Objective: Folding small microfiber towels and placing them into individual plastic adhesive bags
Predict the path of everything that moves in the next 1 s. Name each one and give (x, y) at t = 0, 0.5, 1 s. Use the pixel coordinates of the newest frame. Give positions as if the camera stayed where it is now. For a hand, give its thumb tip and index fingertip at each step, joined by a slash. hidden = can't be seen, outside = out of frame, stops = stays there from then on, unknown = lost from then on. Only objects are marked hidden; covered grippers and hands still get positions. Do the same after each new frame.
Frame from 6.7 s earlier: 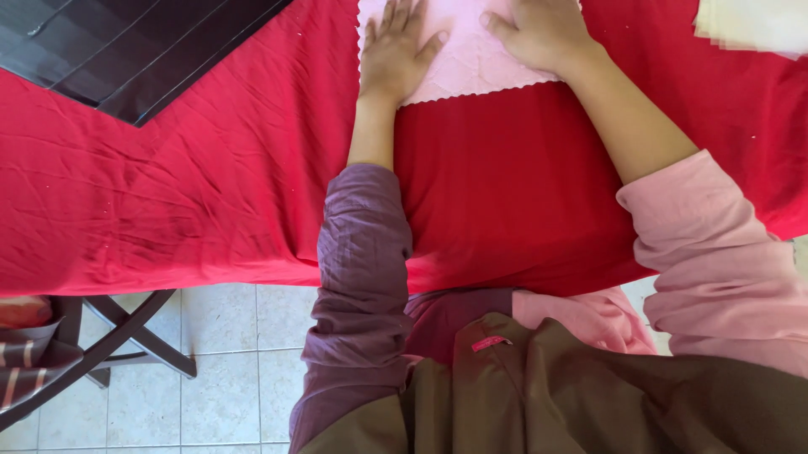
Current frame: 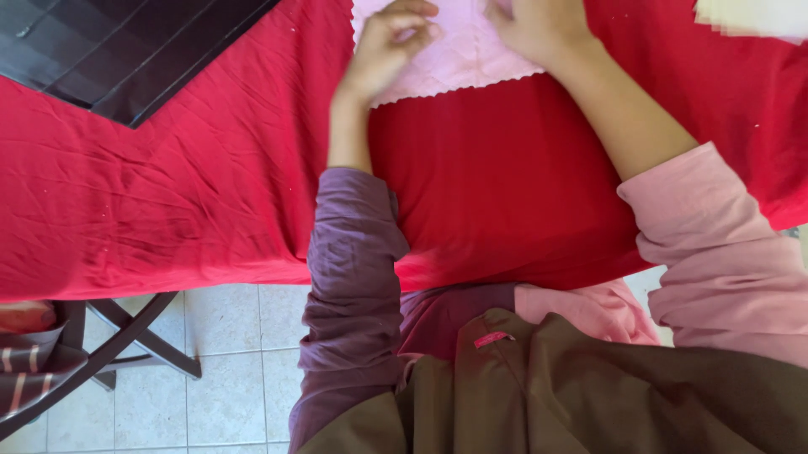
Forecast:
left hand: (437, 40)/(440, 35) (456, 38)/(444, 0) (457, 41)/(446, 5)
right hand: (510, 16)/(529, 24) outside outside

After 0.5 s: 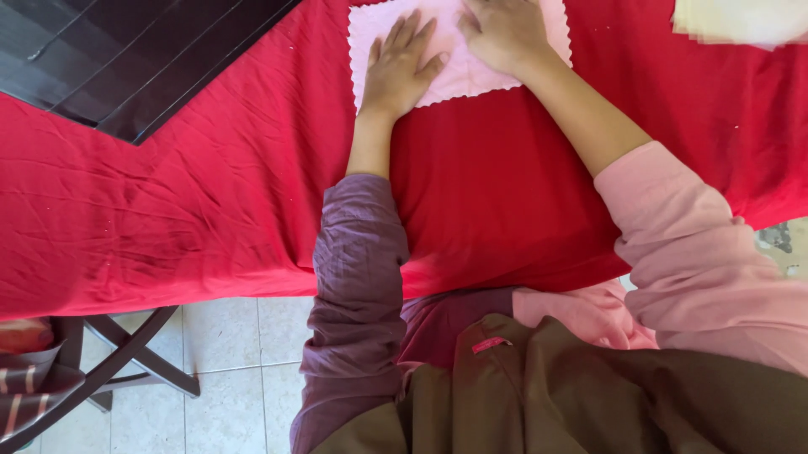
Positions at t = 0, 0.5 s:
right hand: (464, 12)/(469, 10) outside

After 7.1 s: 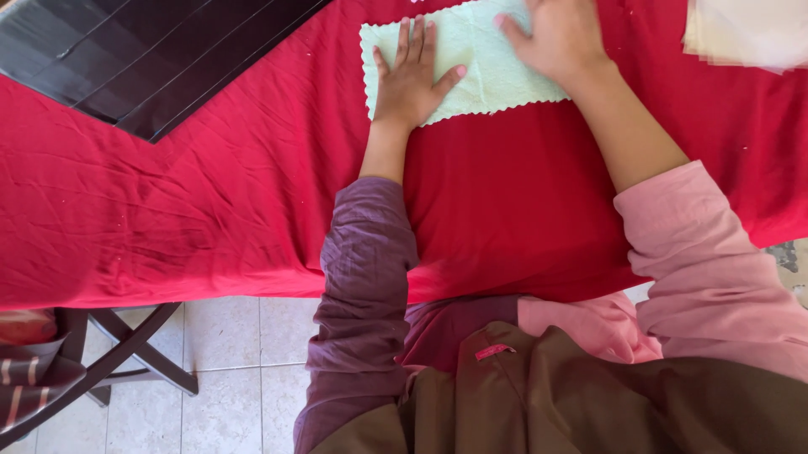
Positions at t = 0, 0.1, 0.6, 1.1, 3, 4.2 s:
left hand: (466, 62)/(428, 13) (471, 75)/(430, 22) (477, 123)/(442, 29) (441, 135)/(407, 36) (428, 56)/(396, 24) (428, 55)/(396, 24)
right hand: (504, 13)/(525, 1) (472, 59)/(474, 19) (467, 115)/(451, 41) (501, 125)/(487, 14) (543, 22)/outside (567, 102)/outside

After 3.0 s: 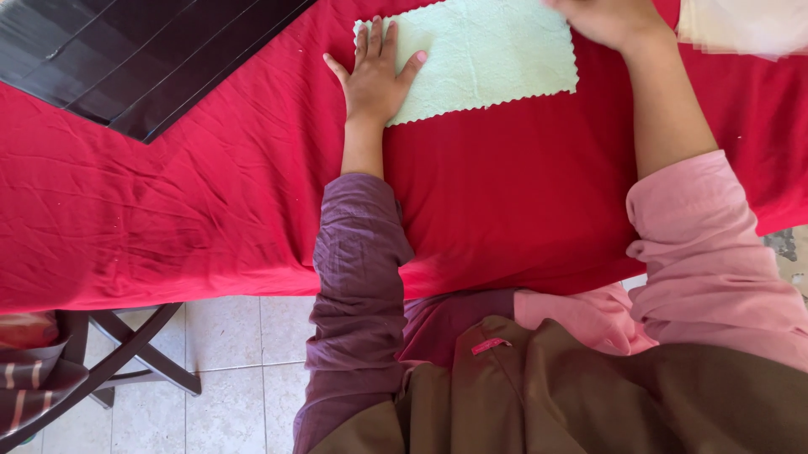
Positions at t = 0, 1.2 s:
right hand: (538, 17)/outside (562, 97)/outside

